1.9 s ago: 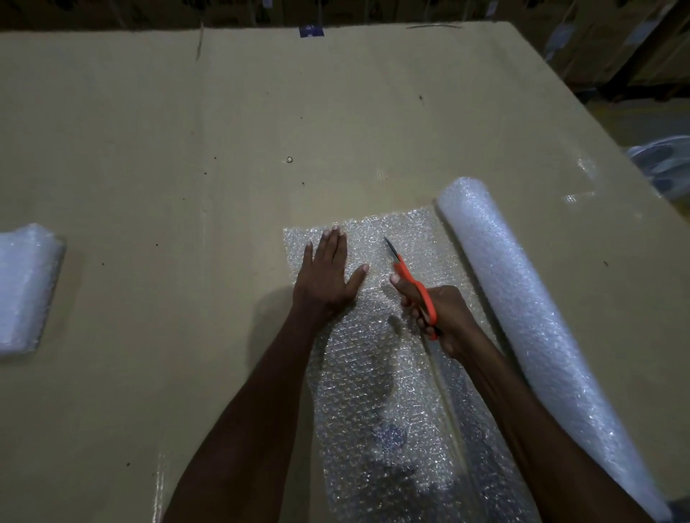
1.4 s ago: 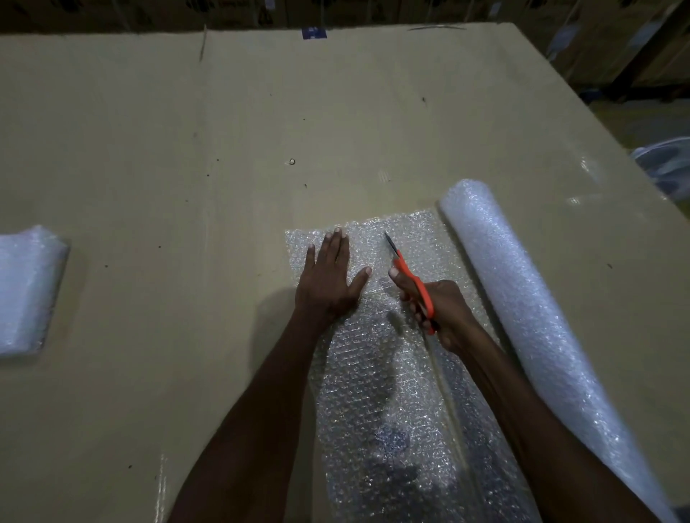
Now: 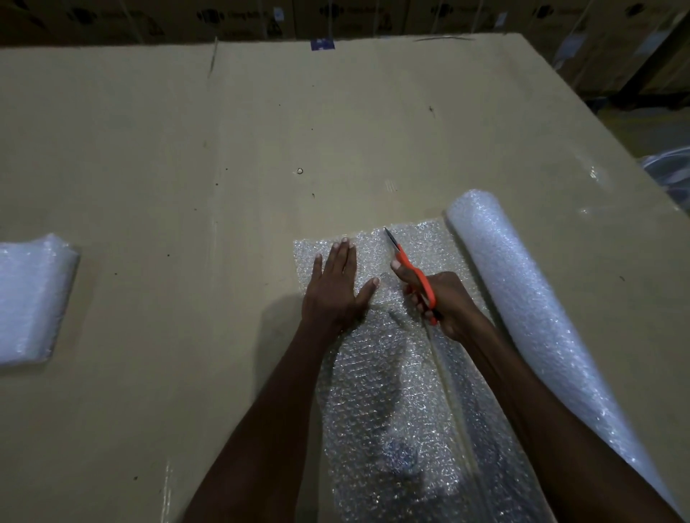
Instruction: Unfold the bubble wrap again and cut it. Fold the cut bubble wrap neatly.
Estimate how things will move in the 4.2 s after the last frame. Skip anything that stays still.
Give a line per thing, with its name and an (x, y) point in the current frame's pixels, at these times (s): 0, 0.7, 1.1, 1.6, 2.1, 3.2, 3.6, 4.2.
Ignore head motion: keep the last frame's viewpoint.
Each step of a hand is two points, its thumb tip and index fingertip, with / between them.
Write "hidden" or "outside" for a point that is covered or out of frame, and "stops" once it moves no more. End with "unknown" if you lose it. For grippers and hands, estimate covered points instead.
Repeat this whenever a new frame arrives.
orange-handled scissors: (411, 270) (406, 263) (400, 256) (409, 290) (409, 304) (417, 315) stops
bubble wrap piece: (379, 383) (379, 380) (380, 380) (345, 379) (352, 405) (290, 382) (238, 388) (209, 429)
left hand: (373, 279)/(348, 246) (373, 280)/(348, 246) (373, 280)/(349, 248) (330, 267)/(314, 238) (372, 399)/(349, 363) (293, 441)/(275, 388) (238, 458)/(226, 404) outside/(213, 491)
right hand: (393, 264)/(402, 292) (389, 257)/(398, 285) (383, 256)/(396, 280) (406, 304)/(412, 320) (423, 338)/(426, 331) (305, 455)/(327, 384) (249, 464)/(284, 399) outside/(252, 498)

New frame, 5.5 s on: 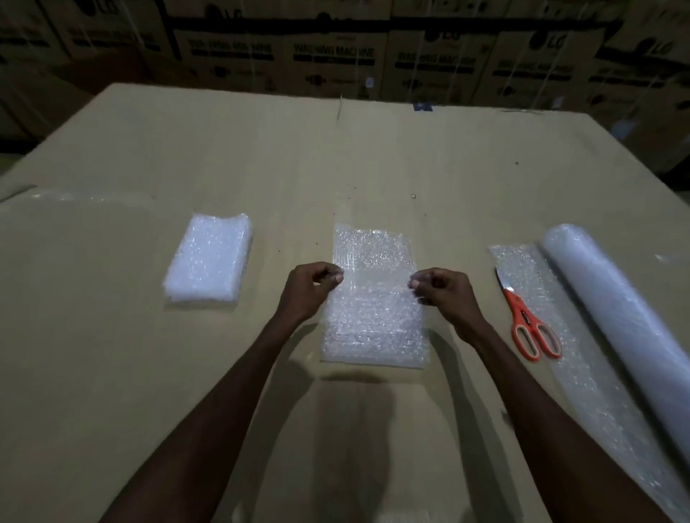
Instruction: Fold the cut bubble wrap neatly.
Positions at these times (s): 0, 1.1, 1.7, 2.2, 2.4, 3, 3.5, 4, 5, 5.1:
bubble wrap piece: (374, 302) (373, 282) (372, 279) (372, 278) (370, 274) (372, 274) (377, 299) (379, 283) stops
left hand: (338, 278)/(341, 275) (336, 230)/(332, 222) (361, 279)/(358, 262) (353, 276)/(355, 260) (351, 287)/(354, 275) (350, 322)/(355, 312) (355, 325)/(358, 321) (349, 270)/(346, 247) (352, 277)/(346, 271) (353, 279)/(348, 272)
right hand: (414, 285)/(413, 281) (406, 230)/(416, 228) (375, 282)/(389, 263) (377, 278)/(390, 257) (375, 289)/(383, 268) (380, 327)/(380, 316) (398, 340)/(391, 335) (405, 276)/(404, 268) (372, 288)/(382, 270) (380, 293)/(380, 269)

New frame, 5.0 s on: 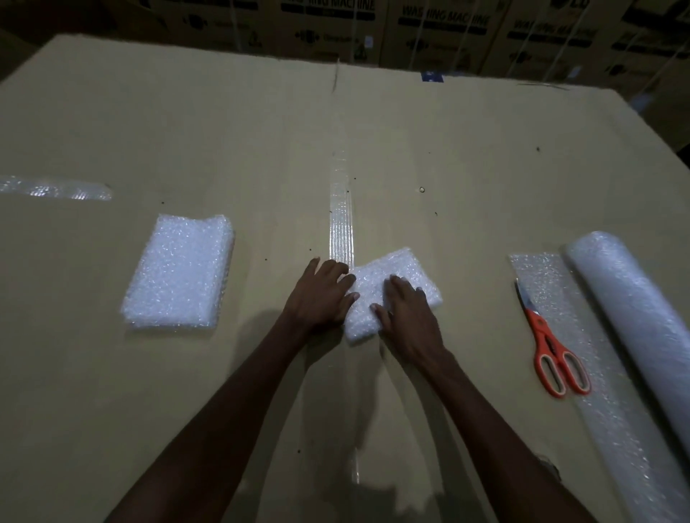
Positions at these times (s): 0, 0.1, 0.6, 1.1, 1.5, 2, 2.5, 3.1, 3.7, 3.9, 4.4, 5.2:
bubble wrap piece: (386, 291) (383, 294) (396, 295) (393, 296) (390, 294) (398, 283) (356, 310) (219, 255) (215, 268) (215, 270) (215, 266) (207, 270)
left hand: (353, 293)/(346, 283) (354, 296)/(348, 285) (370, 308)/(367, 284) (372, 305)/(369, 272) (370, 309)/(362, 281) (392, 286)/(375, 270) (333, 321)/(326, 316) (160, 247)/(154, 242) (159, 248)/(146, 242) (159, 253)/(146, 238) (169, 252)/(177, 228) (168, 247)/(172, 220)
right hand: (376, 305)/(387, 282) (385, 310)/(385, 280) (384, 309)/(395, 282) (425, 280)/(431, 274) (407, 291)/(414, 291) (429, 292)/(432, 275) (391, 324)/(395, 307) (221, 253)/(236, 247) (209, 255)/(221, 251) (208, 260)/(221, 256) (175, 260)/(199, 235) (203, 264)/(221, 229)

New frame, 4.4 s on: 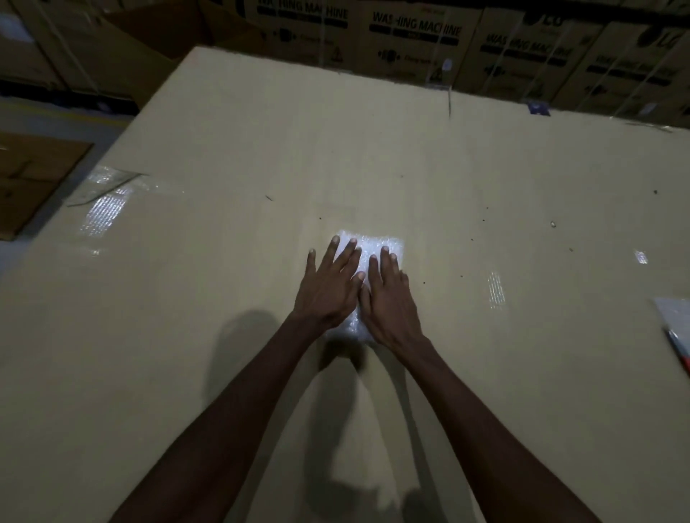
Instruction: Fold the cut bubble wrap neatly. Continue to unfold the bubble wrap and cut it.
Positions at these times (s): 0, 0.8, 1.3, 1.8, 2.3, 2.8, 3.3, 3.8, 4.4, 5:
orange-handled scissors: (682, 356) (682, 356) (682, 356) (682, 356) (677, 372) (613, 359) (612, 365) (612, 365) (612, 365) (606, 364)
left hand: (358, 271)/(355, 247) (371, 268)/(363, 242) (598, 407)/(578, 365) outside outside outside/(664, 391) outside/(669, 380) outside outside/(686, 386) (601, 429)/(546, 380)
right hand: (365, 280)/(377, 256) (404, 287)/(413, 255) (650, 410)/(638, 368) outside outside outside outside outside outside (628, 400)/(631, 401)

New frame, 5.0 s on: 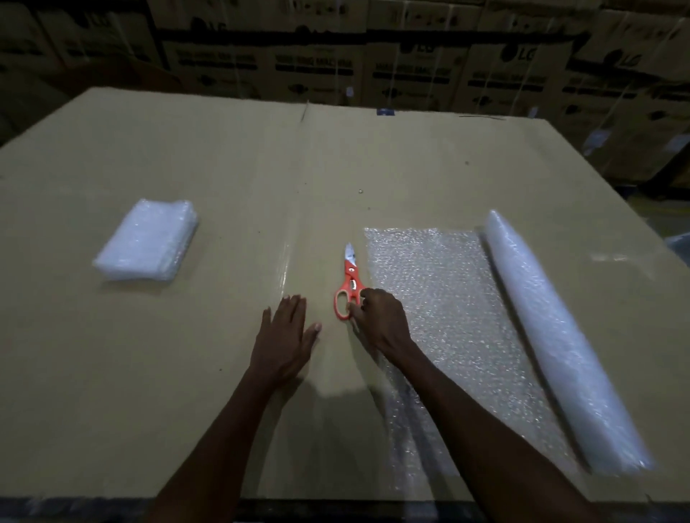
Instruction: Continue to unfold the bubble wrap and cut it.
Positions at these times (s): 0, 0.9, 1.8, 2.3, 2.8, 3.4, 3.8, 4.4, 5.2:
orange-handled scissors: (351, 283) (441, 284) outside outside outside outside outside outside (546, 513)
left hand: (315, 323)/(301, 300) (369, 342)/(356, 314) (453, 417)/(427, 371) (451, 416)/(426, 371) (462, 404)/(433, 360) (458, 412)/(433, 367) stops
right hand: (352, 303)/(363, 307) (421, 308)/(419, 304) outside outside outside outside outside outside (540, 513)/outside

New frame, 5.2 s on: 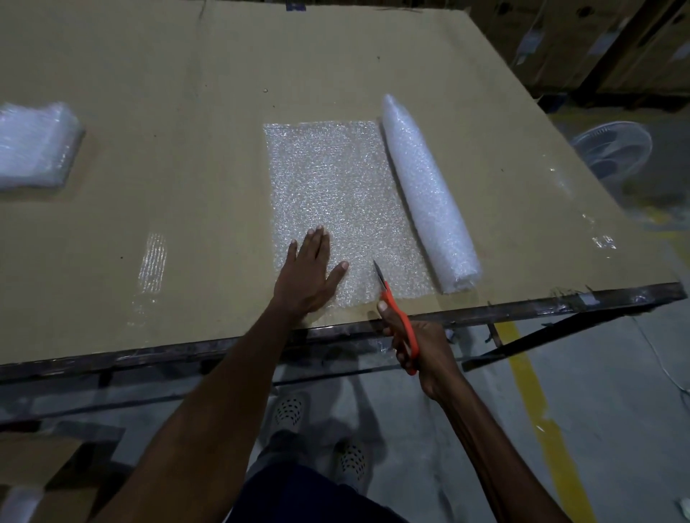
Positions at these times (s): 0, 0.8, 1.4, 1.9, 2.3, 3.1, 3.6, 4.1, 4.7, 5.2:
orange-handled scissors: (396, 313) (390, 294) (386, 283) (385, 275) (384, 269) (380, 259) (376, 253) (371, 247) (367, 235) (363, 231)
left hand: (343, 263)/(324, 233) (343, 264)/(324, 232) (344, 265)/(324, 233) (344, 265)/(324, 233) (344, 265)/(323, 235) (344, 263)/(325, 235) (331, 221)/(317, 197) stops
right hand: (380, 305)/(382, 333) (373, 283)/(380, 315) (367, 275)/(374, 305) (367, 265)/(376, 297) (364, 256)/(381, 290) (362, 248)/(379, 281) (359, 248)/(380, 279) (356, 246)/(374, 275) (350, 227)/(368, 261) (348, 223)/(360, 258)

